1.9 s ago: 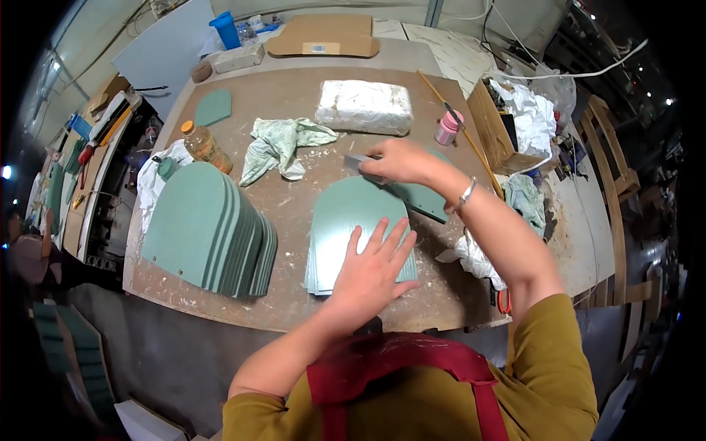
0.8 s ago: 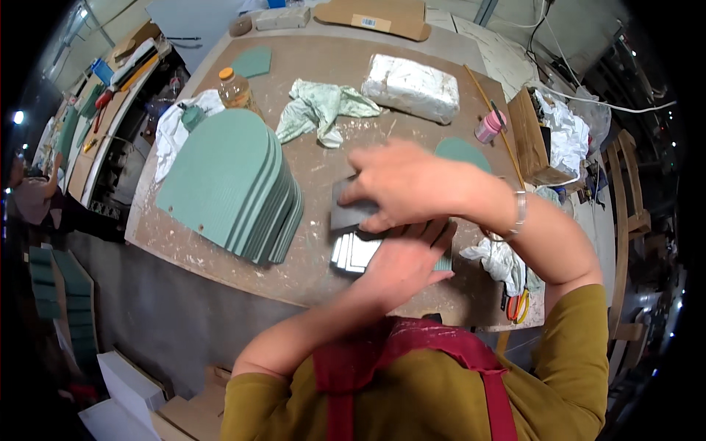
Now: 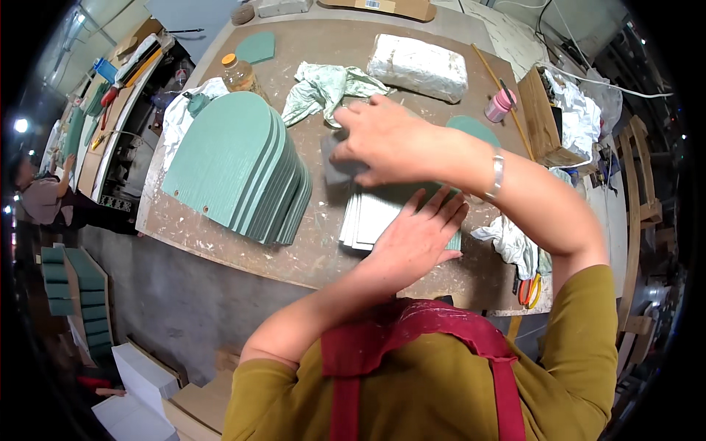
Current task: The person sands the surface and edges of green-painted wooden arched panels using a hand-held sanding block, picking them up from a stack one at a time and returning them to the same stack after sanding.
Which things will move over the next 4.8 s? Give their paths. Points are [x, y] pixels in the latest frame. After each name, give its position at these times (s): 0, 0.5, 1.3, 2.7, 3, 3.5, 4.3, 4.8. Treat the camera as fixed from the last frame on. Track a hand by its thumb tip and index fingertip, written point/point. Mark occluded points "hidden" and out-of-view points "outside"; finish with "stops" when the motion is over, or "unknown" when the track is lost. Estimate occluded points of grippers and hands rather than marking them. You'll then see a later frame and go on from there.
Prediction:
gray sanding block: [342, 160] [350, 161] [435, 241] [487, 268] [479, 252] [439, 247] [430, 161] [433, 133]
green arched wooden panel: [404, 201] [404, 201] [392, 192] [470, 154] stops
left hand: [455, 254]/[460, 206] [450, 253]/[459, 205] [392, 170]/[362, 136] [463, 99]/[456, 86] [405, 155]/[401, 136] [410, 147]/[404, 143] [421, 263]/[437, 220] [431, 261]/[443, 222]
right hand: [357, 179]/[344, 160] [363, 183]/[350, 162] [434, 271]/[433, 233] [477, 287]/[496, 260] [468, 283]/[485, 243] [431, 270]/[438, 226] [434, 177]/[435, 146] [435, 143]/[435, 120]

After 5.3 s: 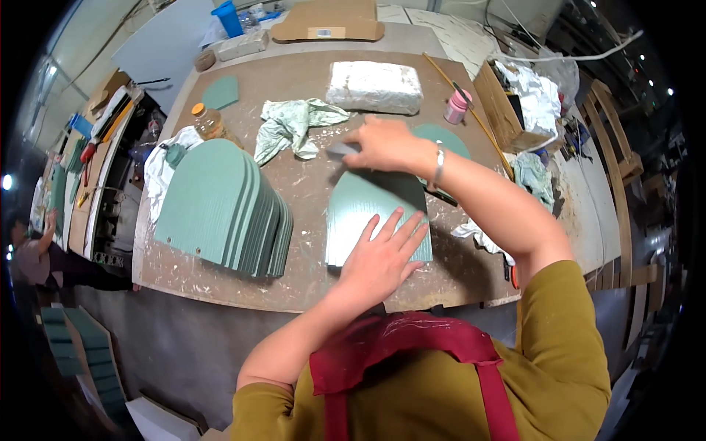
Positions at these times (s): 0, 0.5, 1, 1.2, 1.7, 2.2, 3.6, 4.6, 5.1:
gray sanding block: [344, 151] [326, 203] [315, 191] [320, 236] [324, 247] [321, 180] [335, 141] [332, 153] [421, 185]
green arched wooden panel: [377, 218] [377, 218] [377, 218] [377, 218] [377, 218] [377, 218] [345, 203] [354, 216] [361, 214]
left hand: [418, 264]/[422, 226] [416, 266]/[421, 231] [423, 265]/[431, 228] [419, 265]/[426, 228] [417, 264]/[424, 229] [414, 267]/[425, 231] [319, 198]/[310, 184] [330, 217]/[323, 209] [359, 178]/[348, 142]
right hand: [347, 164]/[343, 143] [343, 219]/[324, 197] [327, 205]/[311, 187] [339, 249]/[319, 233] [349, 254]/[327, 247] [335, 196]/[321, 177] [342, 175]/[338, 120] [337, 164]/[338, 151] [425, 206]/[425, 166]

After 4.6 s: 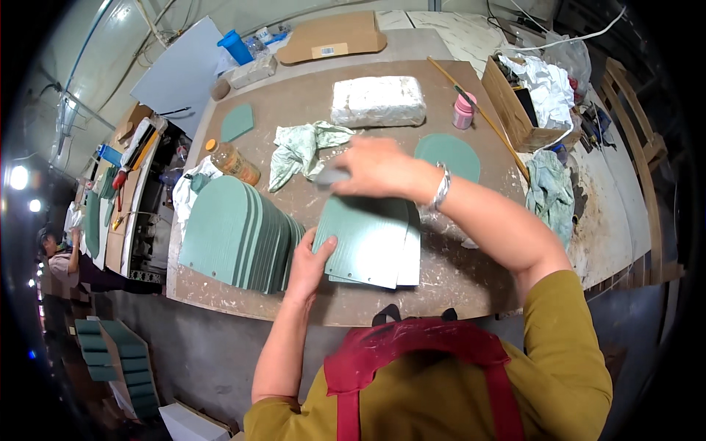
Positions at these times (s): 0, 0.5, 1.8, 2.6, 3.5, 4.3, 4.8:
gray sanding block: [333, 176] [419, 202] [417, 190] [412, 215] [407, 168] [370, 161] [324, 194]
green arched wooden panel: [363, 233] [366, 232] [380, 227] stops
left hand: [335, 237]/[332, 228] [359, 198]/[346, 165] [376, 175]/[367, 171] [379, 174]/[371, 173] [380, 174]/[374, 169] [414, 289]/[418, 249] [414, 293]/[415, 248]
right hand: [337, 187]/[340, 173] [422, 223]/[424, 181] [418, 227]/[415, 188] [415, 244]/[409, 205] [408, 179]/[413, 157] [371, 167]/[384, 163] [326, 200]/[345, 188]

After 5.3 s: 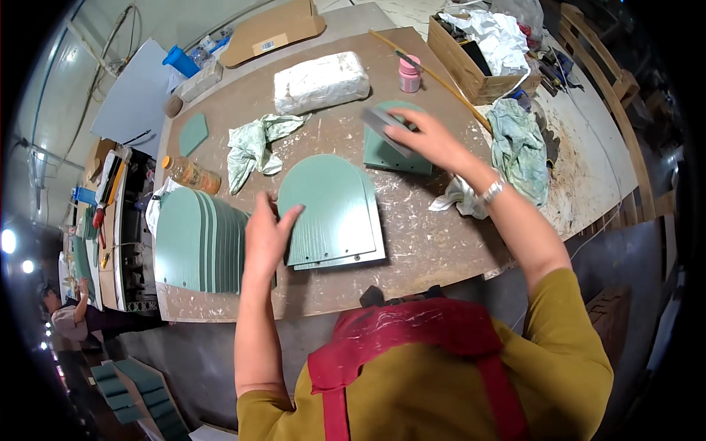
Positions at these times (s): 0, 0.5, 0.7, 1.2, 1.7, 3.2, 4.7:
gray sanding block: [387, 130] [461, 212] [437, 228] [400, 191] [432, 188] [395, 172] [360, 137]
green arched wooden panel: [327, 211] [294, 194] [346, 111] [400, 122] stops
green arched wooden panel: hidden [367, 211] [367, 211] [367, 211] [348, 211] [337, 214] [337, 214]
left hand: [298, 208]/[272, 197] [250, 163]/[253, 163] [305, 80]/[306, 83] [366, 114]/[358, 103] [319, 196]/[311, 166] [353, 165]/[348, 157] [384, 269]/[380, 220]
right hand: [388, 130]/[387, 112] [466, 212]/[456, 194] [441, 231]/[431, 215] [403, 188]/[399, 184] [435, 190]/[430, 170] [401, 203]/[390, 164] [360, 144]/[364, 132]

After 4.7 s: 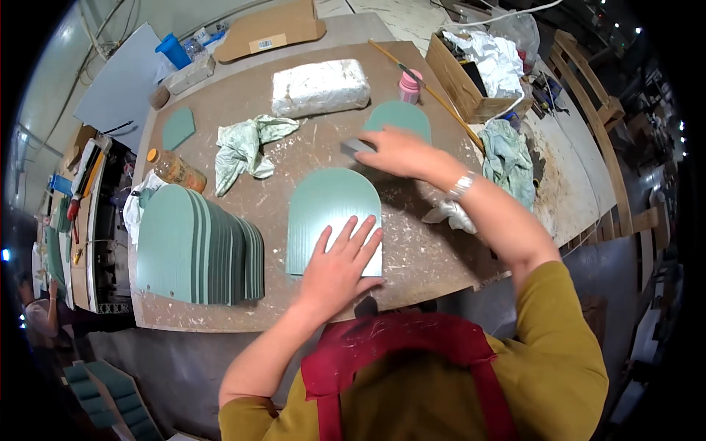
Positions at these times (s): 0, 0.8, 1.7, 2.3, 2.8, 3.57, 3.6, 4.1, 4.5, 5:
gray sanding block: [359, 148] [311, 174] [284, 255] [281, 258] [388, 139] [431, 202] [433, 204] [431, 227] [424, 234] [421, 227]
left hand: [379, 281]/[378, 232] [384, 278]/[378, 233] [388, 278]/[381, 233] [387, 276]/[378, 231] [360, 296]/[368, 276] [347, 278]/[340, 229] [347, 278]/[342, 231] [368, 279]/[353, 230] [342, 270]/[343, 243] [286, 249]/[257, 226]
right hand: [360, 155]/[362, 143] [312, 181]/[315, 163] [305, 262]/[284, 249] [296, 262]/[286, 248] [392, 151]/[391, 126] [426, 230]/[425, 197] [434, 221]/[435, 190] [433, 237]/[432, 208] [427, 242]/[421, 215] [424, 233]/[417, 211]

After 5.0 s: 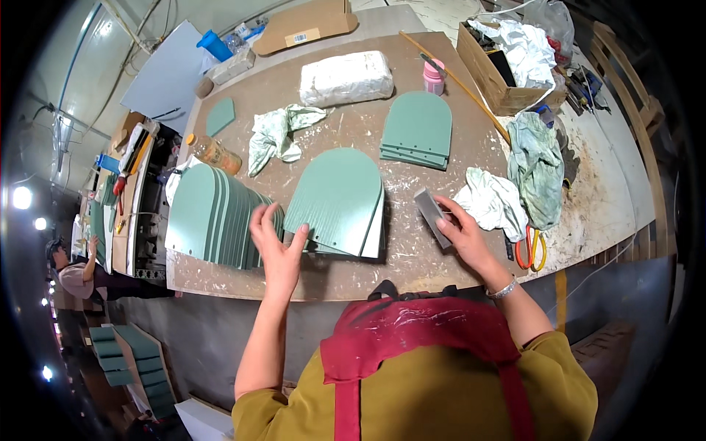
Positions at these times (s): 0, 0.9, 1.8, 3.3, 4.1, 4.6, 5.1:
gray sanding block: [435, 217] [380, 232] [417, 198] [376, 156] [309, 147] [291, 187] [298, 223]
left hand: [297, 224]/[271, 201] [358, 176]/[347, 148] [353, 171]/[338, 139] [372, 255]/[368, 207] [383, 248]/[376, 206] [387, 249]/[388, 214] [386, 247]/[386, 214]
right hand: [436, 224]/[433, 201] [393, 254]/[367, 229] [417, 227]/[418, 184] [377, 173]/[379, 142] [315, 154]/[322, 144] [306, 196]/[297, 184] [317, 227]/[302, 218]

